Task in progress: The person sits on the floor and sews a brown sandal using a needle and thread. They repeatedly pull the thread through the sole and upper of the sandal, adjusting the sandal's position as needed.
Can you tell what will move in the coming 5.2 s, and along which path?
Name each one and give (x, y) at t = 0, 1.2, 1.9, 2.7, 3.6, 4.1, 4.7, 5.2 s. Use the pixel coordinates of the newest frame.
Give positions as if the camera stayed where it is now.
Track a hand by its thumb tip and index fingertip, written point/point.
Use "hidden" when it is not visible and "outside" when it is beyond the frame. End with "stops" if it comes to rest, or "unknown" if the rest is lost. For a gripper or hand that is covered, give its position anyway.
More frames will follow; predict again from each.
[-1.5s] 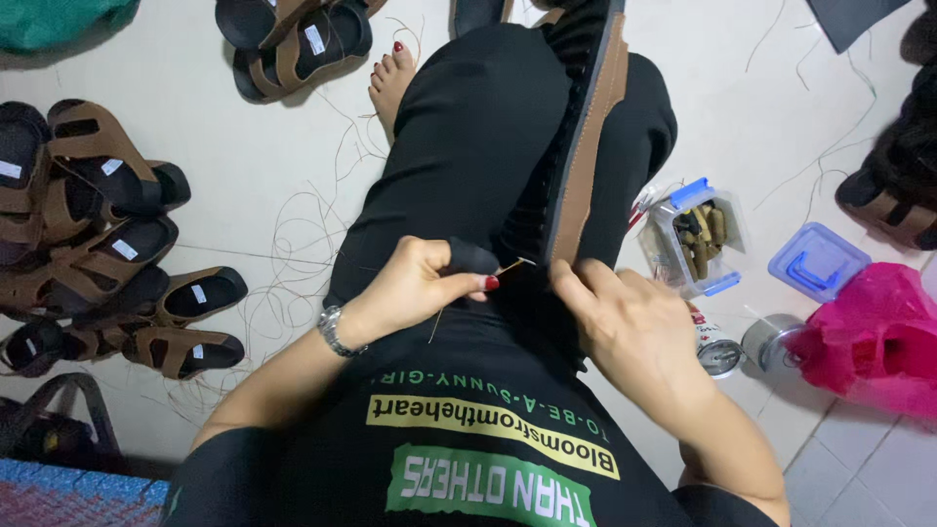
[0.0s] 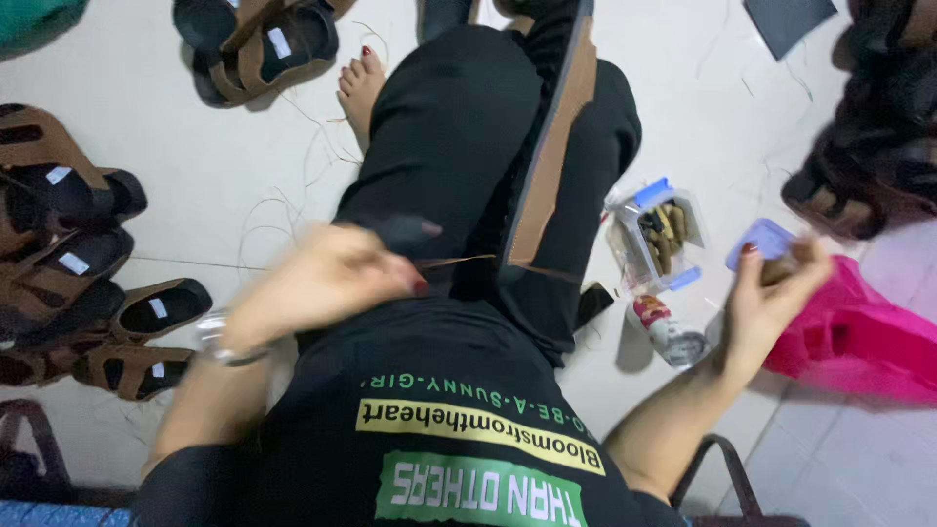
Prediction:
sewing awl needle: (776, 269) (524, 258) (517, 250) (588, 295) (847, 371) (556, 330) (559, 293) (534, 258)
brown sewing thread: (471, 259) (570, 216) (567, 205) (549, 245) (458, 241) (523, 275) (480, 283) (469, 258)
left hand: (407, 282)/(416, 278) (507, 299)/(468, 239) (471, 265)/(468, 242) (482, 297)/(457, 221) (244, 183)/(216, 169) (470, 274)/(487, 279) (450, 325)/(416, 341) (426, 258)/(378, 142)
right hand: (757, 250)/(804, 234) (567, 280)/(527, 254) (536, 278)/(536, 254) (540, 307)/(582, 244) (775, 304)/(811, 292) (521, 299)/(518, 294) (526, 261)/(526, 264) (574, 281)/(543, 251)

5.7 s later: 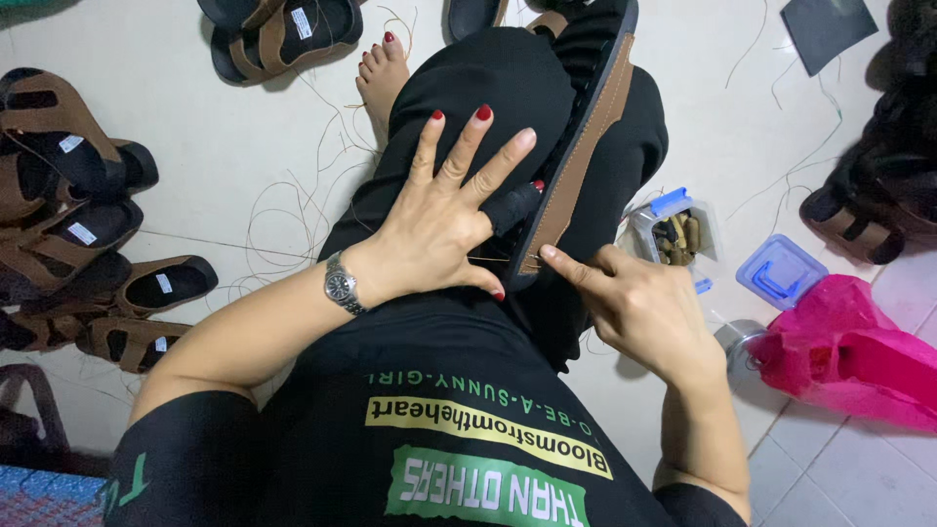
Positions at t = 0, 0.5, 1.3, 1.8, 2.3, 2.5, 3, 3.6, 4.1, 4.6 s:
sewing awl needle: (542, 256) (534, 262) (580, 299) (607, 321) (791, 338) (778, 340) (635, 262) (544, 265) (538, 264) (536, 263)
brown sewing thread: (490, 259) (494, 259) (513, 269) (545, 285) (466, 226) (469, 231) (545, 273) (480, 263) (487, 267) (585, 243)
left hand: (498, 298)/(472, 225) (502, 298)/(487, 219) (505, 302)/(485, 265) (516, 318)/(497, 239) (367, 193)/(348, 161) (371, 195)/(334, 158) (493, 284)/(444, 289) (437, 242)/(381, 194) (492, 305)/(475, 228) (494, 299)/(496, 214)
right hand: (594, 286)/(547, 249) (546, 277)/(533, 252) (588, 320)/(556, 282) (564, 336)/(562, 331) (777, 292)/(801, 317) (747, 326)/(774, 285) (615, 257)/(603, 268) (581, 298)/(557, 259) (579, 297)/(542, 257) (546, 274)/(531, 254)

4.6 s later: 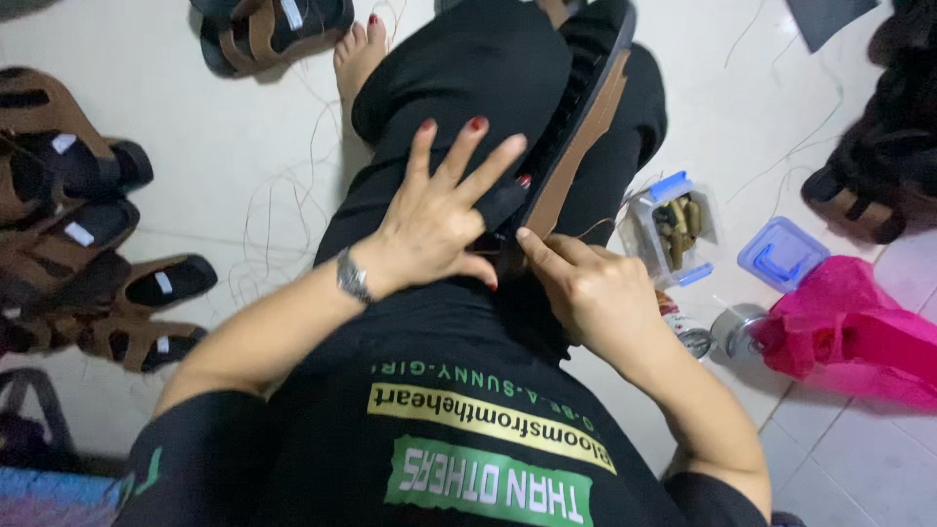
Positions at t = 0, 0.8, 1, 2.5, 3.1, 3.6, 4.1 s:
brown sandal with black sole: (574, 135) (569, 142) (569, 136) (563, 148) stops
sewing awl needle: (536, 253) (532, 251) (516, 245) (560, 281) (739, 296) (628, 247) (567, 251)
brown sewing thread: (586, 231) (497, 257) (499, 251) (536, 250) (465, 227) (551, 257) (446, 244)
left hand: (494, 290)/(495, 204) (483, 257)/(494, 240) (496, 281)/(492, 255) (495, 258)/(478, 250) (362, 203)/(338, 163) (491, 268)/(446, 263) (304, 185)/(263, 145)
right hand: (547, 264)/(531, 244) (549, 262)/(555, 263) (548, 265)/(539, 254) (581, 292)/(576, 234) (734, 303)/(755, 247) (628, 234)/(616, 243) (609, 281)/(592, 247)

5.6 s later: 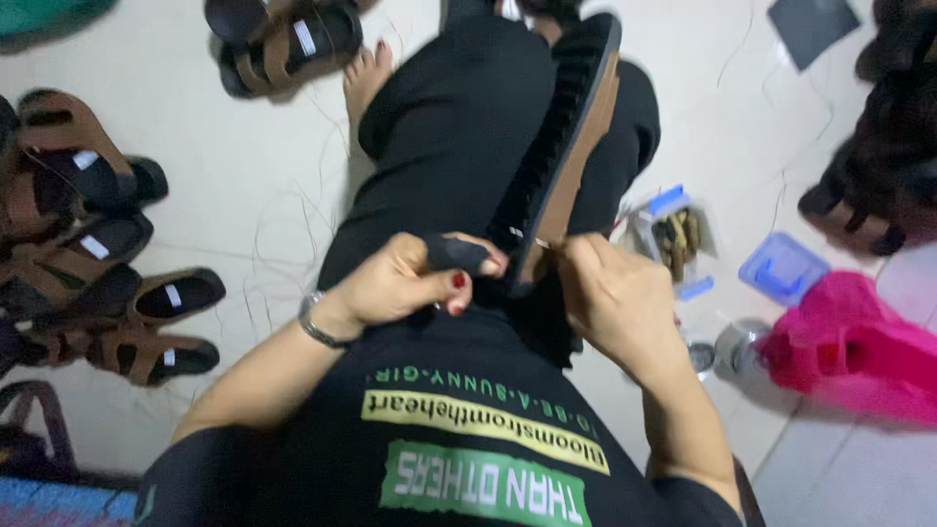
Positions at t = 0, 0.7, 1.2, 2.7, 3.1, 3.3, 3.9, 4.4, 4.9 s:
brown sandal with black sole: (564, 154) (559, 154) (557, 154) (562, 167) (553, 166) (548, 172) (550, 177) (534, 184) (525, 217)
sewing awl needle: (539, 242) (526, 242) (524, 240) (548, 301) (779, 331) (802, 340) (632, 280) (518, 239) (686, 289)
brown sewing thread: (505, 263) (499, 246) (492, 246) (513, 256) (467, 230) (451, 230) (491, 281) (602, 215) (439, 263)
left hand: (476, 277)/(497, 251) (478, 244)/(469, 248) (446, 220)/(424, 204) (502, 302)/(494, 238) (399, 214)/(378, 224) (331, 178)/(291, 137) (477, 303)/(440, 310) (505, 314)/(487, 254) (299, 189)/(264, 195)
right hand: (564, 262)/(565, 258) (557, 261)/(545, 248) (557, 264)/(549, 245) (575, 306)/(565, 279) (790, 297)/(803, 298) (799, 322)/(835, 273) (586, 232)/(587, 247) (497, 228)/(575, 151) (672, 296)/(690, 260)

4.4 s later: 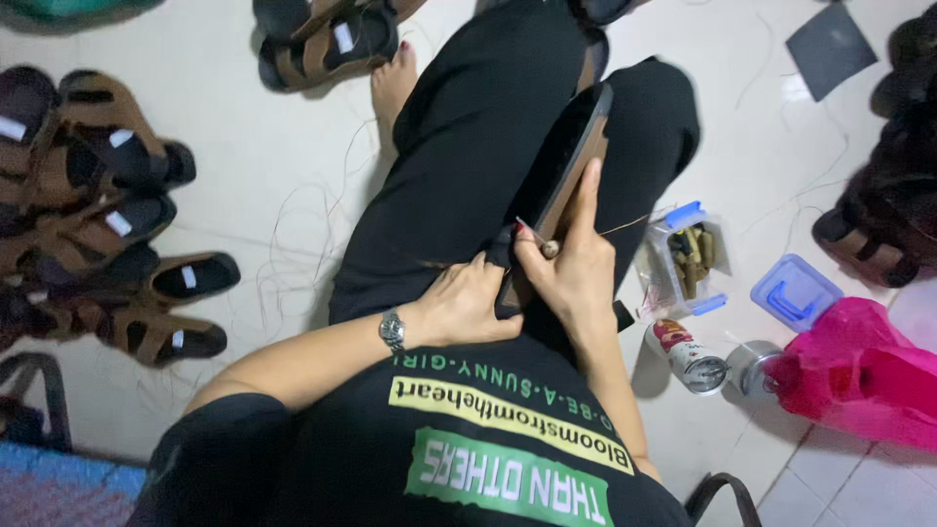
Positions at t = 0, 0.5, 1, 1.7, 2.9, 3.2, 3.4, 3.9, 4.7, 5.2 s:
brown sandal with black sole: (559, 190) (547, 223) (552, 228) (554, 231) (560, 231) (555, 228) stops
sewing awl needle: (542, 243) (701, 303) (529, 294) (528, 296) (541, 308) (543, 304) (531, 297) (528, 296) stops
brown sewing thread: (622, 225) (460, 263) (537, 265) (542, 285) (570, 302) (577, 291) (575, 294) (570, 296) (569, 285) (574, 286)
left hand: (521, 318)/(505, 259) (328, 184)/(295, 187) (491, 333)/(475, 273) (493, 336)/(477, 271) (520, 332)/(507, 278) (490, 346)/(505, 249) (489, 340)/(509, 247) (491, 338)/(492, 261) (493, 339)/(510, 249) (489, 325)/(459, 282)
right hand: (521, 231)/(603, 160) (687, 309)/(707, 274) (570, 322)/(538, 286) (569, 326)/(532, 286) (611, 353)/(571, 310) (592, 340)/(561, 302) (579, 325)/(541, 291) (564, 337)/(530, 290) (566, 329)/(530, 288) (537, 310)/(538, 297)

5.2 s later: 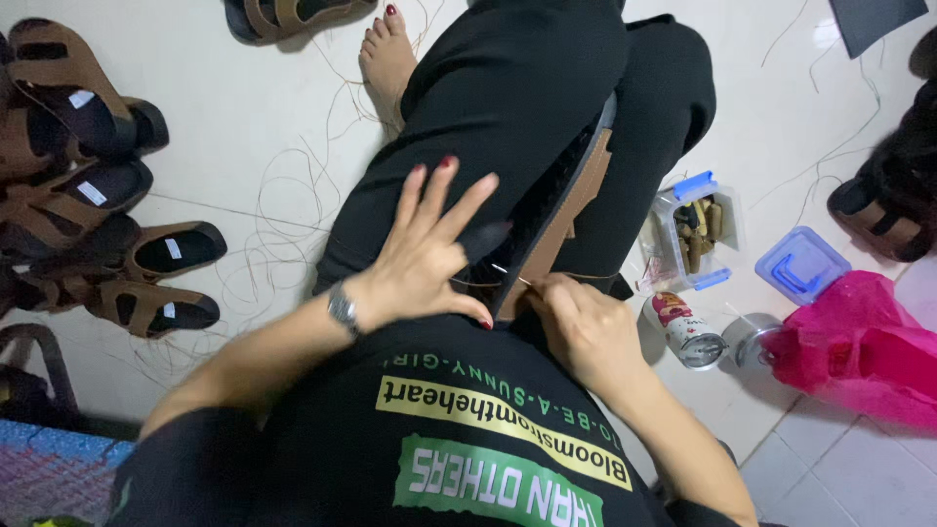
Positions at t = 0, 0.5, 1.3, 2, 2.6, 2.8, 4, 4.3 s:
sewing awl needle: (523, 281) (527, 270) (596, 302) (612, 296) (878, 389) (593, 305) (544, 281) (543, 278)
brown sewing thread: (578, 275) (496, 264) (550, 281) (551, 276) (486, 257) (560, 279) (493, 274) (494, 272)
left hand: (486, 314)/(455, 268) (486, 280)/(491, 252) (504, 313)/(494, 230) (509, 316)/(509, 236) (331, 185)/(316, 152) (497, 286)/(494, 255) (497, 318)/(466, 251) (497, 320)/(471, 244)
right hand: (538, 300)/(539, 286) (555, 299)/(553, 290) (633, 346)/(593, 303) (611, 298)/(611, 289) (865, 347)/(863, 349) (575, 312)/(603, 243) (578, 308)/(553, 274) (584, 310)/(551, 270)

